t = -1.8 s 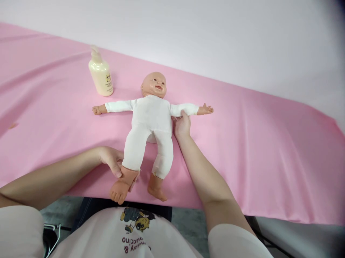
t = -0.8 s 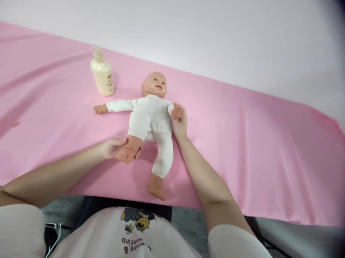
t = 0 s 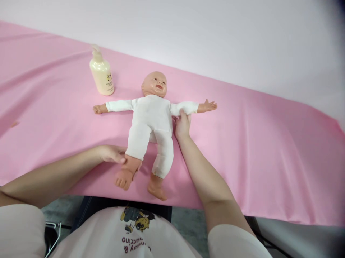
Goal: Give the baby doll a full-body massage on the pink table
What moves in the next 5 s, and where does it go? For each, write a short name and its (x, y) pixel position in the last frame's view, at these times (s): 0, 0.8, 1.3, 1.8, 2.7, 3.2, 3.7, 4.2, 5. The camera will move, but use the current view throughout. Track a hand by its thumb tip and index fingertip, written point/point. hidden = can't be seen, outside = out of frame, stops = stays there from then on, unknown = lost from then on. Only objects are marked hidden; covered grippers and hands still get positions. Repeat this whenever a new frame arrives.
left hand: (123, 162)/(136, 172) (130, 143)/(142, 153) (119, 183)/(134, 190) (127, 137)/(141, 154) (134, 151)/(147, 157) (131, 149)/(145, 147) (127, 132)/(144, 135) (134, 126)/(130, 118) (196, 105)/(187, 110)
right hand: (181, 109)/(181, 105) (168, 114)/(170, 107) (182, 109)/(181, 107) (175, 111)/(177, 103) (174, 112)/(178, 103) (182, 109)/(183, 106) (185, 107)/(183, 105) (198, 108)/(199, 102) (188, 104)/(178, 101)

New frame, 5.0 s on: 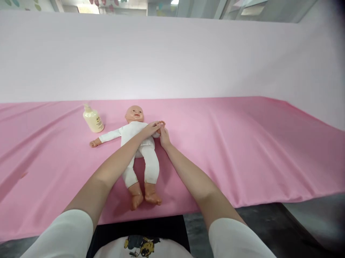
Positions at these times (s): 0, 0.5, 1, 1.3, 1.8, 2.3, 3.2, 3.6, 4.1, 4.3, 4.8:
left hand: (166, 123)/(163, 127) (161, 122)/(162, 126) (162, 131)/(162, 124) (161, 125)/(161, 126) (159, 123)/(164, 122) (160, 124)/(164, 121) (161, 126)/(159, 124) (162, 130)/(160, 124) (162, 128)/(159, 124) (163, 130)/(160, 124) (161, 124)/(164, 120)
right hand: (160, 124)/(155, 123) (156, 128)/(155, 123) (152, 132)/(152, 125) (153, 128)/(152, 124) (158, 126)/(153, 123) (160, 126)/(156, 122) (155, 129)/(159, 123) (157, 128)/(160, 122) (165, 124)/(156, 124) (161, 125)/(156, 125) (161, 126)/(155, 122)

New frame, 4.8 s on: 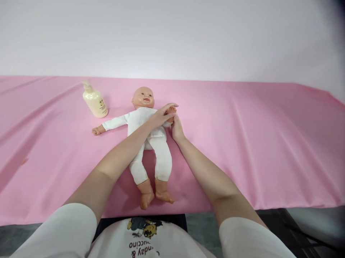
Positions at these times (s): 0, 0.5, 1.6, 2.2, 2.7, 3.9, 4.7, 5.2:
left hand: (175, 112)/(179, 107) (176, 115)/(177, 114) (175, 116)/(180, 112) (171, 119)/(176, 118) (173, 113)/(172, 117) (173, 113)/(174, 118) (176, 118)/(175, 116) (172, 112)/(175, 116)
right hand: (175, 114)/(167, 108) (164, 120)/(166, 111) (177, 113)/(170, 110) (173, 115)/(174, 111) (169, 116)/(172, 111) (169, 117)/(173, 110) (167, 119)/(174, 108) (172, 116)/(173, 110)

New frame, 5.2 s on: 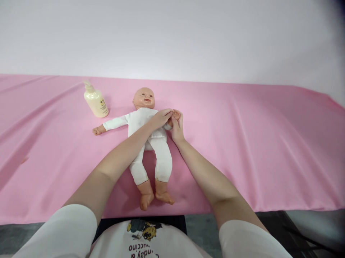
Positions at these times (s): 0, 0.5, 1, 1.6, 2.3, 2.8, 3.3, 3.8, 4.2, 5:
left hand: (173, 112)/(176, 117) (170, 113)/(175, 116) (176, 120)/(176, 118) (171, 111)/(176, 113) (176, 120)/(175, 113) (175, 119)/(174, 113) (174, 115)/(175, 112) (175, 114)/(176, 113) (173, 112)/(176, 113) (172, 114)/(176, 109)
right hand: (173, 117)/(174, 111) (167, 123)/(174, 111) (168, 123)/(175, 110) (166, 119)/(172, 112) (169, 120)/(174, 110) (169, 121)/(173, 110) (169, 119)/(172, 110) (171, 117)/(171, 109) (177, 114)/(171, 108) (169, 120)/(176, 109)

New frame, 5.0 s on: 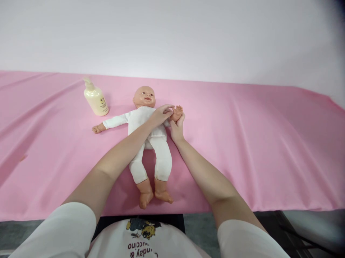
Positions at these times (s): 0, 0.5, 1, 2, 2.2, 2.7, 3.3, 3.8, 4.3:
left hand: (172, 113)/(176, 108) (176, 121)/(182, 121) (143, 129)/(146, 127) (105, 115)/(105, 112) (117, 122)/(117, 116) (131, 135)/(132, 131) (132, 140)/(130, 139) (132, 140)/(129, 139) (131, 137)/(130, 126)
right hand: (169, 119)/(177, 108) (181, 115)/(197, 109) unknown

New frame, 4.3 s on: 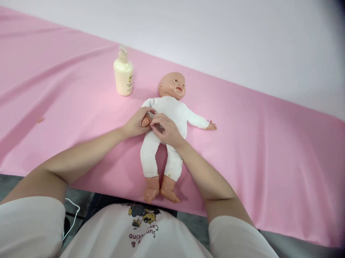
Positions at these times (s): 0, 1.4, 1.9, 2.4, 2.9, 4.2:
left hand: (153, 126)/(156, 113) (153, 124)/(154, 124) (138, 104)/(140, 103) (117, 90)/(120, 92) (122, 97)/(127, 94) (149, 196)/(158, 183)
right hand: (153, 126)/(151, 127) (155, 124)/(152, 123) (153, 124)/(149, 125) (152, 123)/(148, 124) (147, 163)/(141, 157) (130, 226)/(128, 224)

